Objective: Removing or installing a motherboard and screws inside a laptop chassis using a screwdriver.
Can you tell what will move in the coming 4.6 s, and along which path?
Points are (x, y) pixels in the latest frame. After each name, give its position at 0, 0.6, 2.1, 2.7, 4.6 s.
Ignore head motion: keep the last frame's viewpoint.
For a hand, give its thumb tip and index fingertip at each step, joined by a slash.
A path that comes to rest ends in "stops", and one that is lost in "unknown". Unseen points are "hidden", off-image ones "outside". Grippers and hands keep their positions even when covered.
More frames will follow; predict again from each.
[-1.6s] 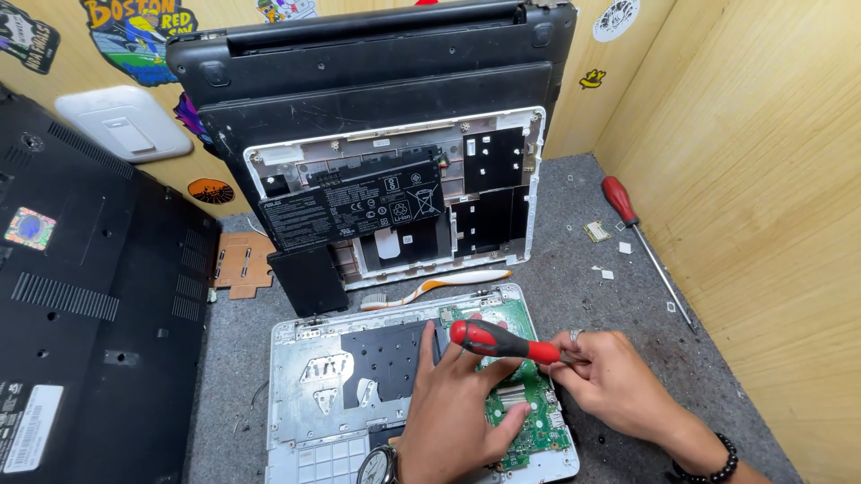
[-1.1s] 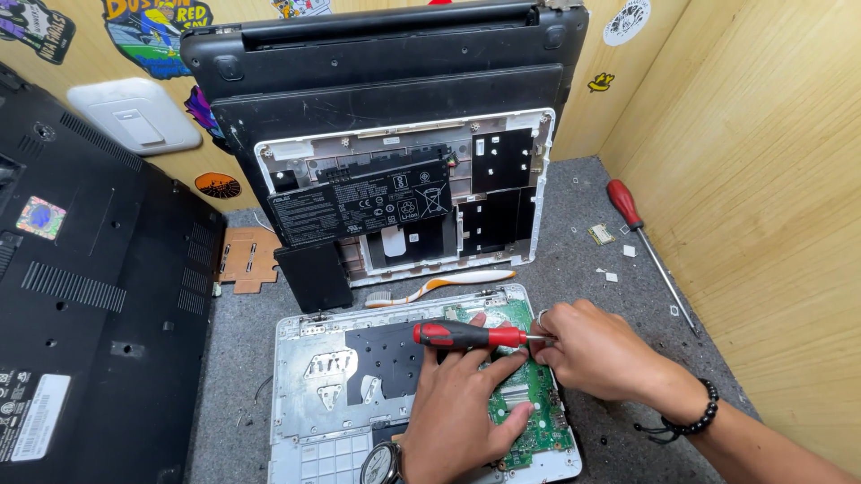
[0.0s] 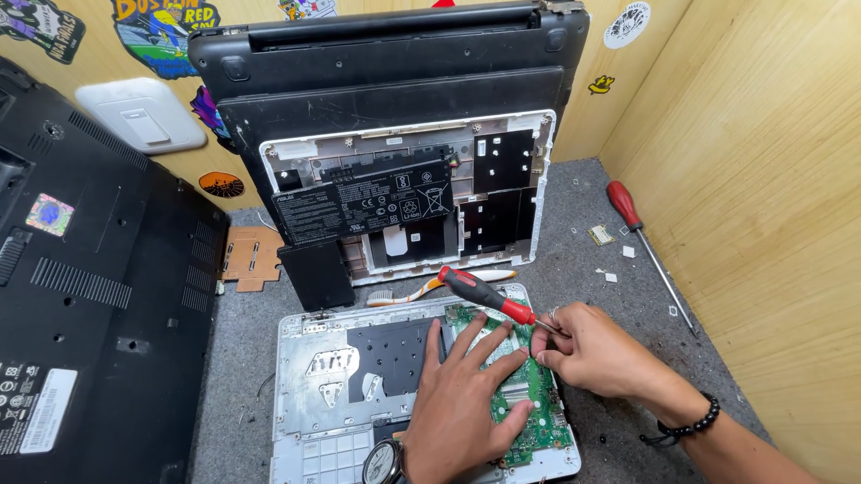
red and black screwdriver: (506, 305) (605, 257) (566, 301) (603, 305) (609, 294)
left hand: (531, 407)/(530, 354) (535, 408)/(530, 357) (569, 327)/(563, 247) (667, 314)/(663, 242) (642, 309)/(655, 233)
right hand: (544, 353)/(548, 362) (568, 316)/(547, 309) (543, 346)/(539, 343) (592, 374)/(574, 366) (563, 411)/(589, 423)

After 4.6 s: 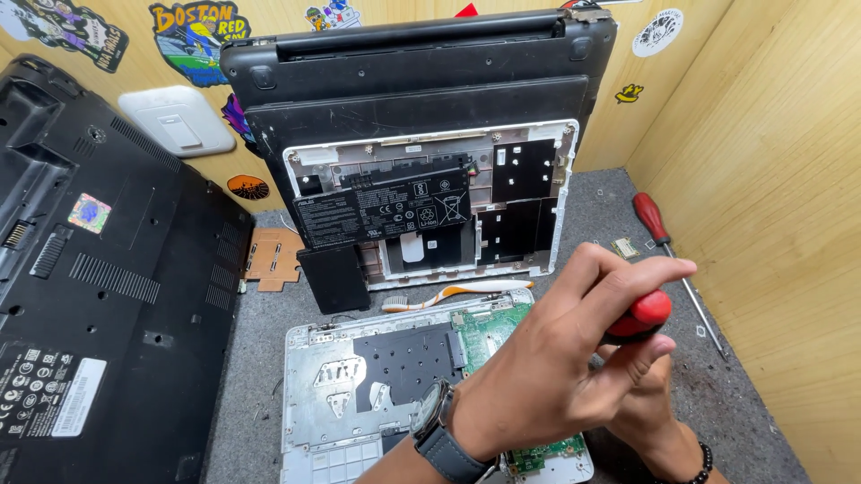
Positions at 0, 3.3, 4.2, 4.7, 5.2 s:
red and black screwdriver: (632, 320) (626, 319) (647, 312) (613, 318) (618, 313)
left hand: (666, 343)/(683, 264) (659, 333)/(681, 271) (672, 349)/(689, 272) (644, 324)/(672, 275) (660, 362)/(661, 252)

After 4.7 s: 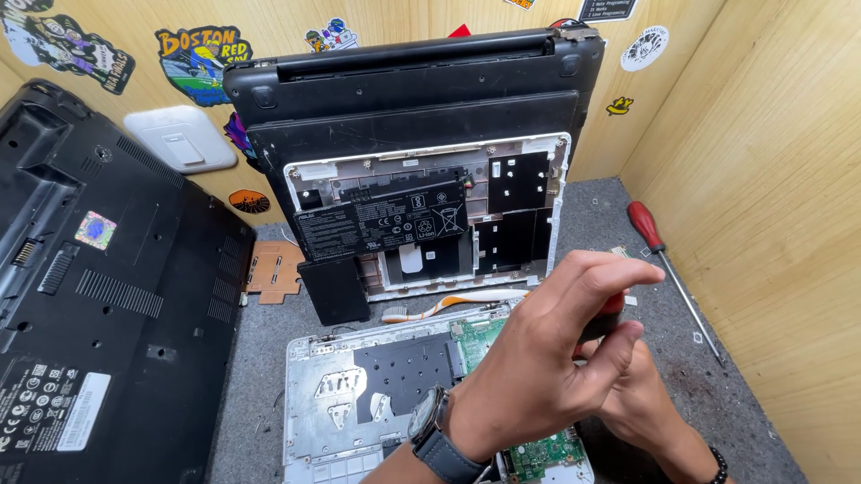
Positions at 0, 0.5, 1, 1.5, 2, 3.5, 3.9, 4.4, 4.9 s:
red and black screwdriver: (601, 320) (610, 317) (608, 326) (522, 367) (630, 298) (663, 345) (673, 340) (611, 354) (658, 347)
left hand: (631, 326)/(656, 277) (647, 362)/(645, 256) (527, 422)/(536, 301) (569, 426)/(608, 331) (552, 398)/(563, 341) (525, 438)/(582, 383) (520, 432)/(570, 377) (521, 429)/(567, 367) (514, 422)/(559, 366)

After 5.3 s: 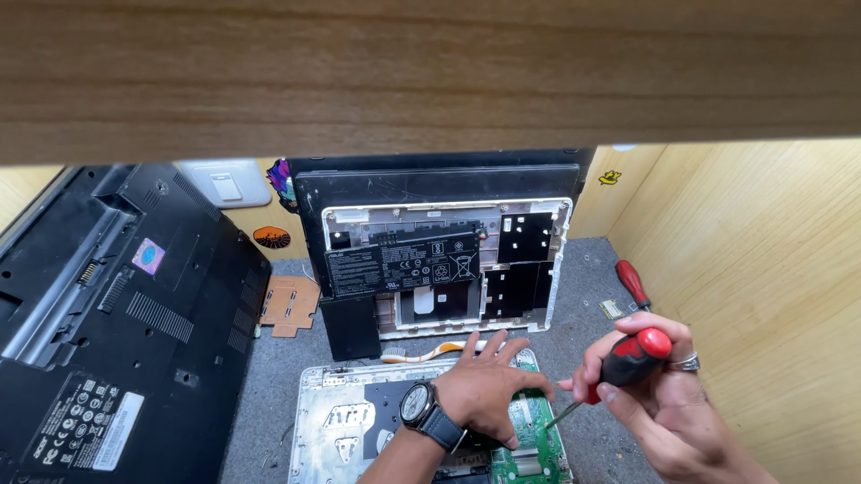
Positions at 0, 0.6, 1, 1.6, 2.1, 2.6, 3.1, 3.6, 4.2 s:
red and black screwdriver: (616, 371) (624, 366) (613, 379) (576, 415) (585, 396) (566, 412) (591, 397) (566, 412) (559, 423)
left hand: (513, 452)/(553, 399) (513, 452)/(554, 400) (513, 453)/(553, 401) (513, 452)/(553, 400) (512, 451)/(550, 402) (512, 451)/(551, 401) (512, 450)/(550, 401) (511, 453)/(549, 400) (513, 450)/(553, 381)
right hand: (606, 387)/(620, 334) (612, 383)/(632, 325) (605, 399)/(618, 341) (634, 406)/(640, 424) (617, 384)/(615, 380) (607, 389)/(622, 405) (595, 392)/(615, 381) (602, 383)/(596, 393) (594, 398)/(589, 404)

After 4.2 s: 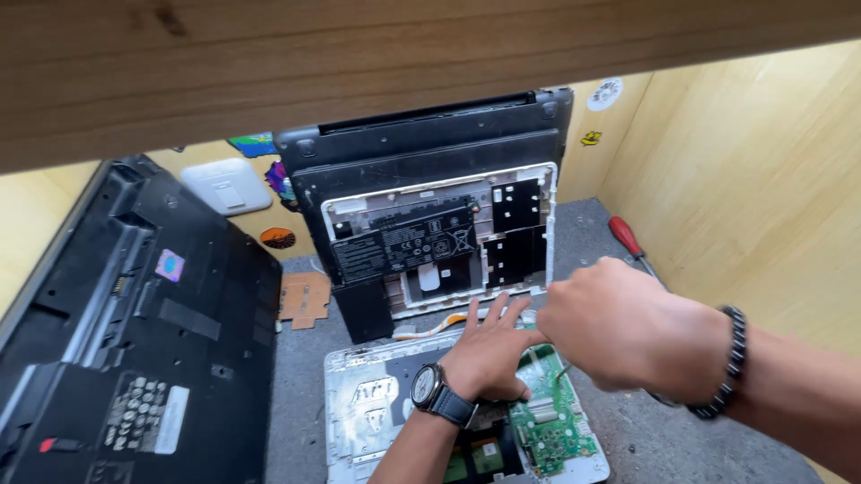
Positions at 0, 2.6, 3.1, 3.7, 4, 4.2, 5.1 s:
red and black screwdriver: (564, 370) hidden (628, 391) (634, 394) (634, 394) (634, 394) (642, 402)
left hand: (527, 403)/(557, 336) outside outside (578, 459)/(575, 459) (580, 455)/(580, 458) (582, 452)/(582, 457) (578, 467)/(570, 456)

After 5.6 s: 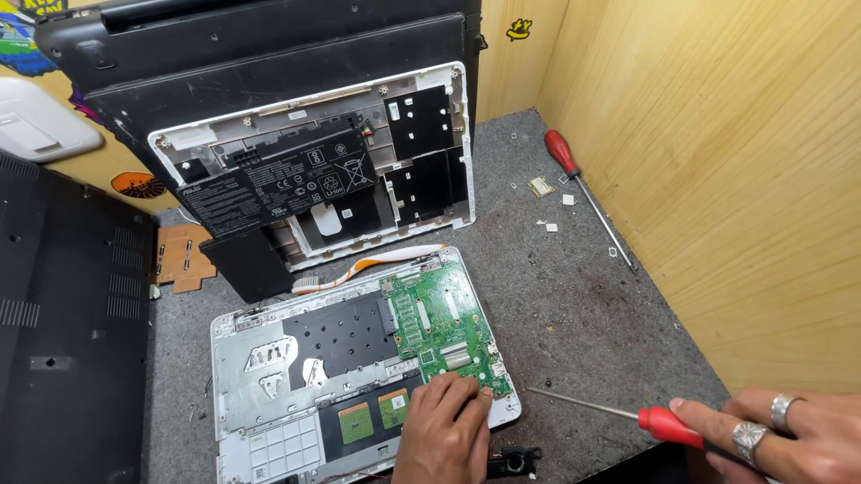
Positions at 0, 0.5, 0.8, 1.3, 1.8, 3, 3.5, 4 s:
red and black screwdriver: (659, 423) (626, 409) (624, 403) (606, 400) (530, 391) hidden hidden (535, 370)
left hand: (490, 410)/(487, 398) (491, 422)/(494, 391) (493, 421)/(494, 391) (501, 416)/(499, 393) (502, 404)/(497, 392) (492, 395)/(489, 392) (516, 416)/(521, 393) (536, 375)/(534, 377)
right hand: (710, 444)/(673, 395) (674, 431)/(634, 386) (674, 431)/(635, 380) (635, 399)/(663, 396) (612, 408)/(624, 415) (548, 363)/(570, 401) (557, 387)/(580, 406) (617, 344)/(584, 354)

